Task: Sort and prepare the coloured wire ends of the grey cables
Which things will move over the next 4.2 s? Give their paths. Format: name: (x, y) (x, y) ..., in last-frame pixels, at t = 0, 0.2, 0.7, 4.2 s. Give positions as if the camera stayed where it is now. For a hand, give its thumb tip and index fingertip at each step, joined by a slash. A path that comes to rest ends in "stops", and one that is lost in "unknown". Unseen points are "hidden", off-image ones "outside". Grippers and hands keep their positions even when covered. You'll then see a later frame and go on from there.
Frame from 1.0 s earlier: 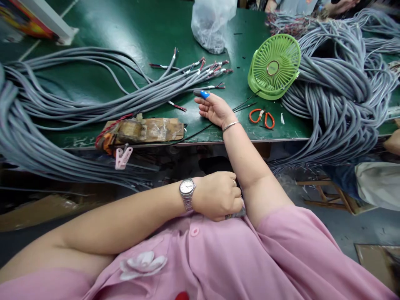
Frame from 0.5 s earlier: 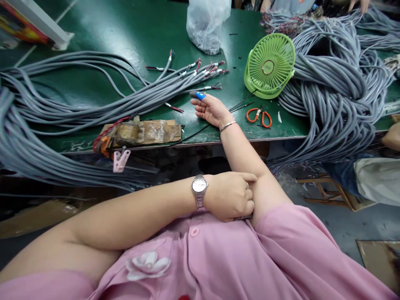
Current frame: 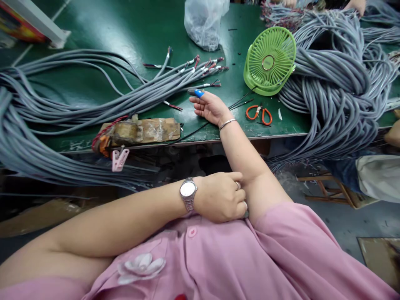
left hand: (240, 206)/(231, 207) (245, 207)/(237, 206) (232, 198)/(224, 198) (98, 206)/(114, 202)
right hand: (197, 87)/(194, 93) (197, 89)/(194, 93) (196, 86)/(195, 94) (171, 155)/(170, 149)

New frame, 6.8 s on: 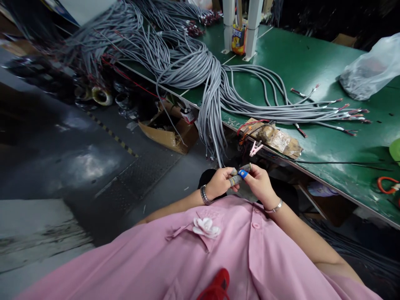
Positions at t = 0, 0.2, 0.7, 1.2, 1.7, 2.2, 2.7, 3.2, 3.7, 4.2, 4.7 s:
grey cable with coloured wire ends: (238, 173) (239, 171) (236, 171) (235, 173) (239, 171) (253, 164) (252, 164) (249, 165) (249, 162) (250, 163) (248, 160)
left hand: (244, 179)/(239, 181) (241, 175)/(239, 179) (238, 174)/(237, 177) (242, 178)/(240, 179) (238, 172)/(237, 176) (255, 162)/(252, 166) (253, 161)/(250, 166) (249, 163)/(246, 168) (250, 159)/(247, 163) (250, 162)/(247, 167) (248, 159)/(246, 163)
right hand: (240, 172)/(241, 173) (241, 169)/(241, 172) (239, 168)/(238, 166) (237, 171)/(237, 171) (255, 160)/(248, 162) (265, 142)/(253, 150) (266, 140)/(253, 149) (264, 142)/(254, 148) (263, 142)/(250, 149) (266, 143)/(255, 149) (263, 142)/(255, 148)

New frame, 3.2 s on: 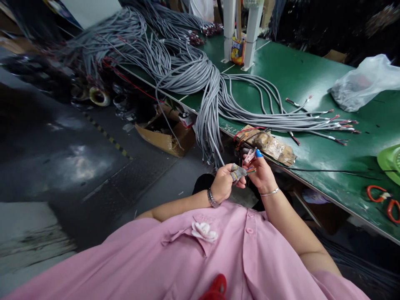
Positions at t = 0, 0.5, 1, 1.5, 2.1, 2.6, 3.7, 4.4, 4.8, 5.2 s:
grey cable with coloured wire ends: (244, 171) (244, 168) (245, 170) (243, 166) (240, 173) (238, 184) (236, 171) (245, 169) (245, 169) (242, 170)
left hand: (244, 170)/(241, 174) (245, 165)/(242, 170) (245, 169)/(242, 173) (243, 166)/(241, 169) (241, 174)/(239, 178) (244, 193)/(240, 193) (237, 173)/(236, 178) (246, 168)/(243, 172) (246, 169)/(243, 173) (243, 170)/(241, 174)
right hand: (259, 149)/(249, 155) (258, 149)/(245, 155) (261, 149)/(251, 155) (258, 149)/(251, 154) (257, 156)/(246, 164) (244, 187)/(245, 189) (241, 172)/(242, 174) (258, 149)/(250, 156) stops

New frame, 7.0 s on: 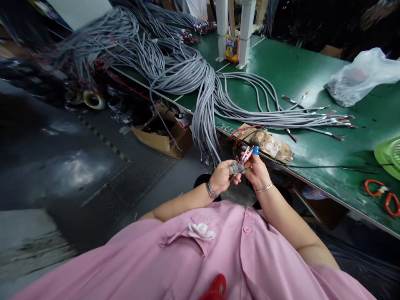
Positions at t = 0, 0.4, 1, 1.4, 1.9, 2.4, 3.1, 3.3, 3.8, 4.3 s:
left hand: (242, 167)/(238, 171) (242, 170)/(239, 175) (243, 166)/(239, 171) (238, 171)/(235, 175) (241, 178)/(237, 181) (237, 169)/(234, 174) (244, 167)/(239, 171) (243, 168)/(238, 172) (239, 166)/(235, 170) (240, 164)/(236, 169)
right hand: (255, 145)/(246, 152) (259, 148)/(246, 153) (254, 147)/(246, 152) (251, 163)/(242, 165) (238, 171)/(238, 173) (246, 165)/(243, 167) (253, 148)/(248, 156) (255, 148)/(247, 155) stops

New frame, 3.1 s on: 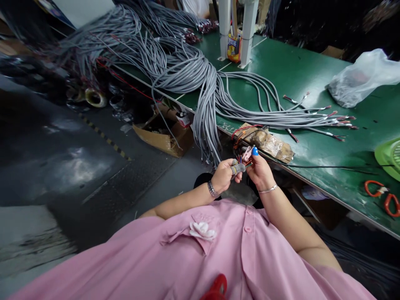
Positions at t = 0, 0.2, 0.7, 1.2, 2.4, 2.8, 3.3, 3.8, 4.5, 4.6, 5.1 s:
grey cable with coloured wire ends: (241, 164) (241, 164) (238, 163) (239, 162) (236, 169) (235, 168) (233, 165) (233, 167) (237, 172) (235, 170) (240, 162)
left hand: (245, 166)/(240, 170) (244, 166)/(239, 170) (240, 165)/(236, 169) (242, 163)/(237, 168) (240, 172)/(238, 178) (239, 170)/(236, 175) (236, 167)/(234, 172) (236, 168)/(234, 172) (241, 174)/(238, 178) (239, 172)/(236, 175) (243, 164)/(241, 168)
right hand: (254, 147)/(249, 155) (257, 147)/(248, 154) (257, 148)/(249, 153) (257, 145)/(248, 152) (241, 169)/(239, 167) (241, 167)/(242, 169) (241, 166)/(241, 168) (243, 165)/(244, 168) (248, 162)/(250, 166) (253, 159)/(251, 163) (256, 149)/(247, 156)

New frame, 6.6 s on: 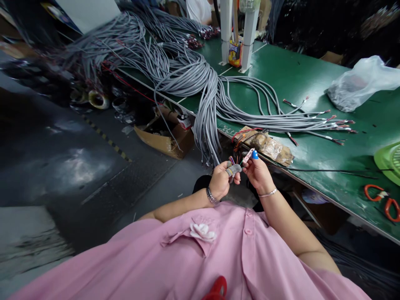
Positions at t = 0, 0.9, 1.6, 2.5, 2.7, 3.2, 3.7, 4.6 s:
grey cable with coloured wire ends: (237, 164) (238, 166) (235, 161) (227, 168) (227, 168) (231, 168) (235, 170) (232, 172)
left hand: (239, 167)/(236, 171) (241, 169)/(237, 172) (238, 163)/(235, 167) (227, 166)/(230, 168) (226, 165)/(230, 168) (232, 169)/(234, 172) (236, 173)/(234, 176) (236, 175)/(231, 176)
right hand: (253, 152)/(248, 157) (260, 152)/(248, 157) (252, 153)/(249, 155) (248, 167)/(242, 166) (246, 168)/(241, 167) (237, 169)/(236, 166) (239, 171)/(238, 170) (238, 177)/(238, 172)

